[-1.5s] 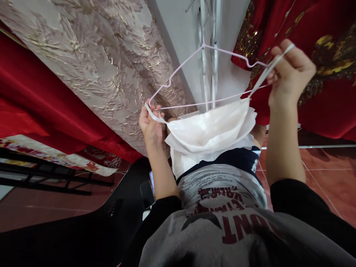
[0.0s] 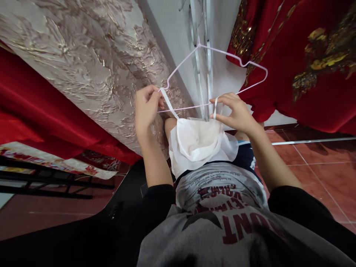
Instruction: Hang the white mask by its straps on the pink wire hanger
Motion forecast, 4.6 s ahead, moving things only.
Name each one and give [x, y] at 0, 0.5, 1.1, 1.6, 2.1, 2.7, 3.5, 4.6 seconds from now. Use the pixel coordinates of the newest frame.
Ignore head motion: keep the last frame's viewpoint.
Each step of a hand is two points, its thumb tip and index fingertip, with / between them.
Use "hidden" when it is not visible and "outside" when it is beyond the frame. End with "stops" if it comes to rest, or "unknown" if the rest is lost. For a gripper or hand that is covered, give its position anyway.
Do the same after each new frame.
pink wire hanger: [206, 77] [201, 77] [196, 77] [197, 78] [200, 77] [204, 77] [196, 79] [208, 77]
white mask with straps: [200, 140] [201, 135] [210, 132] [205, 134] [201, 134] [207, 134] [207, 139] [199, 139]
left hand: [161, 91]/[162, 98] [144, 97]/[153, 104] [131, 89]/[139, 96] [124, 92]/[143, 100] [133, 104]/[134, 101] [126, 86]/[136, 82] [158, 102]/[169, 106] [158, 115]/[138, 107]
right hand: [209, 117]/[209, 106] [231, 109]/[242, 86] [237, 101]/[247, 83] [238, 89]/[242, 74] [208, 114]/[205, 108] [213, 108]/[213, 108] [233, 85]/[232, 86] [216, 106]/[218, 109]

